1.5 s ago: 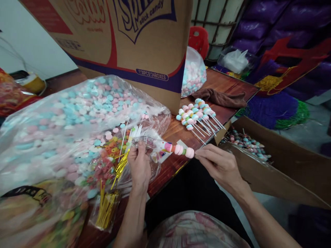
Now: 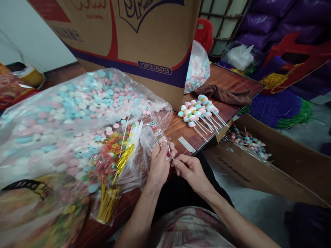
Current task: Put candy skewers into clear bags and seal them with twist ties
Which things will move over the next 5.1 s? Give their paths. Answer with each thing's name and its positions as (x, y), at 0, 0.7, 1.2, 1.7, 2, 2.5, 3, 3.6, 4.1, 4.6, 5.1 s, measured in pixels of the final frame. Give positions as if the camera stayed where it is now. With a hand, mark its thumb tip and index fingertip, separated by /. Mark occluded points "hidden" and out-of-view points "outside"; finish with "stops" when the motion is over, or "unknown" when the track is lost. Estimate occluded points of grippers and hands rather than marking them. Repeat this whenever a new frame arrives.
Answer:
pastel candy skewer: (163, 141) (140, 150) (100, 161) (110, 152) (139, 147) (158, 140) (169, 139) (166, 137) (183, 137) (198, 141) (267, 122)
small clear printed bag: (160, 136) (138, 147) (99, 158) (110, 149) (139, 143) (159, 137) (170, 136) (166, 135) (183, 135) (198, 140) (268, 120)
gold twist tie: hidden hidden hidden (124, 149) (131, 156) (147, 149) (158, 150) (171, 151) (180, 148) (200, 151) (257, 129)
left hand: (168, 139)/(170, 143) (146, 159)/(150, 157) (106, 165)/(107, 168) (117, 159)/(117, 163) (137, 155)/(136, 157) (155, 149)/(154, 152) (166, 148)/(165, 152) (168, 149)/(165, 151) (176, 145)/(180, 147) (202, 149)/(200, 151) (169, 142)/(169, 139)
right hand: (172, 160)/(177, 171) (150, 163)/(158, 170) (126, 149)/(125, 151) (130, 147)/(126, 151) (136, 159)/(141, 162) (154, 151)/(160, 154) (169, 151)/(173, 154) (175, 147)/(171, 152) (183, 151)/(180, 157) (207, 148)/(203, 155) (250, 136)/(244, 136)

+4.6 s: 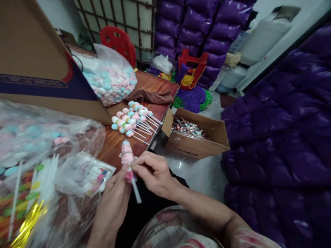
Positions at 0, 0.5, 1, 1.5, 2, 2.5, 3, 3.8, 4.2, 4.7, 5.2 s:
pastel candy skewer: (128, 158) (179, 118) hidden hidden hidden hidden hidden hidden hidden hidden hidden
small clear printed bag: (127, 156) (180, 116) hidden hidden hidden hidden hidden hidden hidden hidden hidden
gold twist tie: (130, 169) (176, 124) hidden hidden hidden hidden hidden hidden hidden hidden hidden
small clear printed bag: hidden hidden (97, 175) (93, 179) (94, 175) (107, 168) (106, 173) (102, 177) (100, 179) (99, 176) (97, 176)
left hand: (134, 164)/(137, 165) (104, 171)/(104, 165) (87, 177)/(87, 180) (86, 181)/(88, 182) (91, 178)/(94, 179) (112, 170)/(111, 164) (116, 169)/(118, 166) (114, 170)/(115, 167) (120, 171)/(122, 172) (98, 172)/(101, 175) (99, 172)/(103, 174)
right hand: (136, 163)/(135, 171) (174, 132)/(172, 133) (111, 184)/(107, 191) (112, 187)/(109, 192) (98, 175)/(108, 177) (118, 168)/(130, 170) (119, 170)/(126, 175) (119, 167)/(128, 176) (119, 166)/(131, 177) (118, 166)/(128, 173) (115, 162)/(127, 171)

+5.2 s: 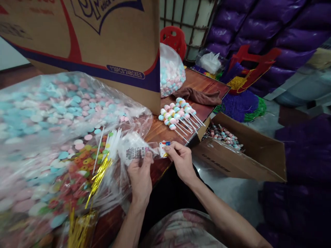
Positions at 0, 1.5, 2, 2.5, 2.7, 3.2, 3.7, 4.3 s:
small clear printed bag: (148, 152) (151, 156) (148, 157) (148, 157) (147, 158) (149, 160) (147, 161) (145, 160)
left hand: (151, 150)/(151, 153) (152, 154)/(152, 158) (146, 156)/(146, 158) (144, 154)/(144, 158) (141, 154)/(141, 157) (152, 155)/(149, 155) unknown
right hand: (164, 146)/(171, 157) (158, 152)/(163, 160) (160, 152)/(165, 160) (163, 148)/(167, 160) (164, 147)/(165, 161) (162, 150)/(166, 161) (158, 152)/(165, 162) (169, 148)/(167, 151)

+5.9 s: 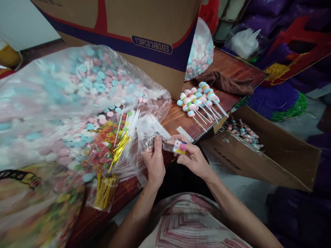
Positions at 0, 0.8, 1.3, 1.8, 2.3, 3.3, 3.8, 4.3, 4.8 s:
small clear printed bag: (164, 144) (164, 144) (163, 139) (159, 133) (158, 137) (161, 144) stops
right hand: (175, 158)/(167, 150) (165, 153)/(164, 149) (172, 136)/(167, 139) (174, 133)/(165, 136) (176, 130)/(167, 136) (171, 137)/(172, 137) (167, 138)/(169, 135) (169, 139)/(170, 136) (167, 141)/(165, 140)

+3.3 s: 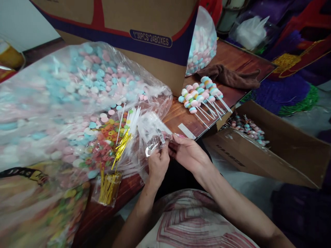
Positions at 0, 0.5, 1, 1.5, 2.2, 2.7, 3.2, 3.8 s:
small clear printed bag: (162, 141) (163, 138) (163, 141) (163, 139) (165, 131) (165, 135) (162, 133) (162, 131)
left hand: (167, 140)/(170, 139) (165, 138)/(168, 138) (166, 140)/(168, 138) (166, 140)/(167, 144) (168, 141)/(167, 138) (157, 133)/(158, 142) (151, 130)/(155, 140) (153, 129)/(156, 139)
right hand: (172, 134)/(173, 134) (168, 135)/(170, 132) (170, 136)/(171, 133) (167, 138)/(166, 137) (173, 128)/(170, 130) (164, 145)/(163, 140) (169, 138)/(171, 138) (166, 144)/(166, 133)

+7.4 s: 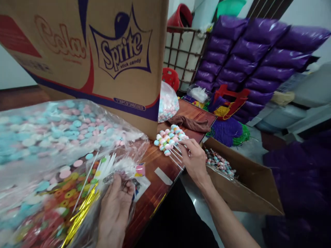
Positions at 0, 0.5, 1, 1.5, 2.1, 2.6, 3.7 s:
small clear printed bag: (127, 173) (127, 170) (129, 170) (132, 175) (132, 176) (135, 178) (140, 170)
pastel candy skewer: hidden (173, 144) (161, 167) (157, 174) (151, 180) (147, 184) (147, 176)
left hand: (118, 175)/(119, 174) (117, 173)/(119, 173) (121, 174)/(122, 175) (129, 174)/(130, 177) (129, 173)/(130, 177) (138, 171)/(139, 173) (136, 171)/(146, 172)
right hand: (180, 144)/(175, 144) (181, 149)/(179, 153) (185, 176)/(181, 181) (180, 181)/(176, 185) (173, 187)/(171, 193) (168, 198)/(164, 203) (161, 190)/(159, 199)

